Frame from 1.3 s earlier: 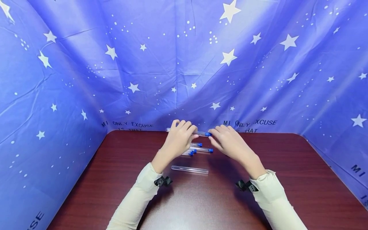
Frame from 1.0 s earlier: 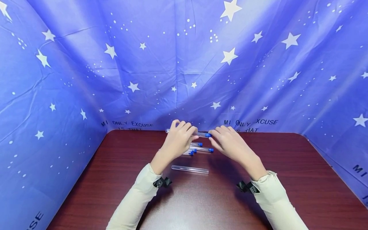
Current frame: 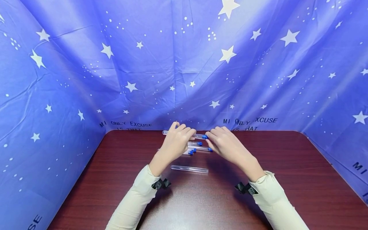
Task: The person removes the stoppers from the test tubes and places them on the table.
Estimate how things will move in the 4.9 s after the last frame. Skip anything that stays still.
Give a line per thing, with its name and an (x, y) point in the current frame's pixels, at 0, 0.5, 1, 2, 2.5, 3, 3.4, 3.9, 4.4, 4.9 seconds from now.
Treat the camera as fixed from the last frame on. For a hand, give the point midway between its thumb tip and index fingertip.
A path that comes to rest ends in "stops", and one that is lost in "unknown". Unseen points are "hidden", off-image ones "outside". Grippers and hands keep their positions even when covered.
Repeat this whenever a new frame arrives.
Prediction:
right hand: (212, 138) (211, 137) (211, 135) (213, 142) (214, 146) (214, 146) (212, 143) (211, 140) stops

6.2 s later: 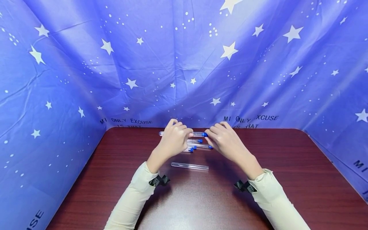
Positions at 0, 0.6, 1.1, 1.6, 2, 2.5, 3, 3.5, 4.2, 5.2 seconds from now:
clear test tube: (181, 134) (182, 135) (182, 135) (182, 134) (183, 135) (183, 134) (183, 133) (186, 140) (188, 151) (188, 157)
blue stopper: (205, 135) (205, 135) (205, 136) (206, 136) (207, 135) (207, 134) (209, 131) (215, 133) (220, 146) (226, 156)
left hand: (196, 133) (196, 133) (196, 134) (197, 134) (198, 134) (198, 133) (199, 133) (200, 140) (204, 152) (203, 160)
right hand: (210, 135) (211, 136) (212, 136) (212, 138) (213, 137) (213, 134) (216, 132) (221, 135) (227, 148) (235, 158)

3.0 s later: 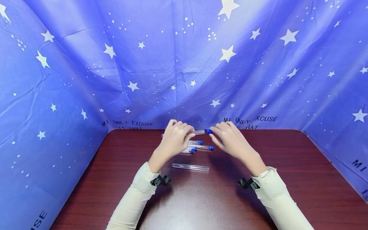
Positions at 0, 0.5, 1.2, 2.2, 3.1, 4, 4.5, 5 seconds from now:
clear test tube: (183, 134) (186, 141) (188, 152) (188, 157) (188, 159) stops
blue stopper: (209, 132) (214, 134) (220, 147) (226, 156) stops
left hand: (199, 133) (200, 141) (204, 152) (203, 160) stops
right hand: (215, 133) (221, 136) (227, 148) (234, 158) (233, 157) (235, 153) stops

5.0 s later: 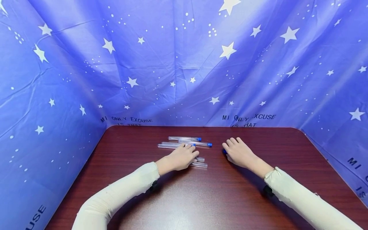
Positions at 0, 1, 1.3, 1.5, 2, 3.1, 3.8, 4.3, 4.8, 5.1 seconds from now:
clear test tube: (174, 147) (174, 147) (174, 147) (174, 147) (174, 147) (176, 149) (178, 143) (181, 129) (183, 126) (184, 127)
blue stopper: hidden (191, 148) (191, 148) (191, 148) (191, 148) (191, 151) (195, 144) (200, 133) (205, 129) (206, 132)
left hand: (201, 159) (194, 143) (186, 142) (182, 144) (178, 146) (180, 151) (184, 142) (197, 131) (203, 128) (204, 129)
right hand: (232, 150) (219, 146) (208, 145) (203, 145) (197, 148) (198, 153) (201, 145) (207, 135) (211, 132) (212, 134)

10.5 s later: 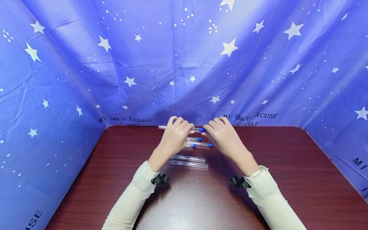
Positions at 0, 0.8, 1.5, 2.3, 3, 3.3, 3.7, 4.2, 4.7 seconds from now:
clear test tube: (179, 128) (178, 127) (178, 126) (177, 125) (178, 126) (178, 126) (178, 129) (180, 133) (183, 138)
blue stopper: (202, 130) (201, 129) (201, 129) (204, 126) (205, 124) (206, 124) (208, 125) (211, 133) (214, 137)
left hand: (198, 128) (197, 126) (197, 126) (195, 125) (196, 125) (197, 126) (197, 127) (198, 133) (199, 140)
right hand: (208, 130) (208, 129) (208, 129) (211, 126) (212, 126) (213, 126) (216, 126) (219, 134) (223, 138)

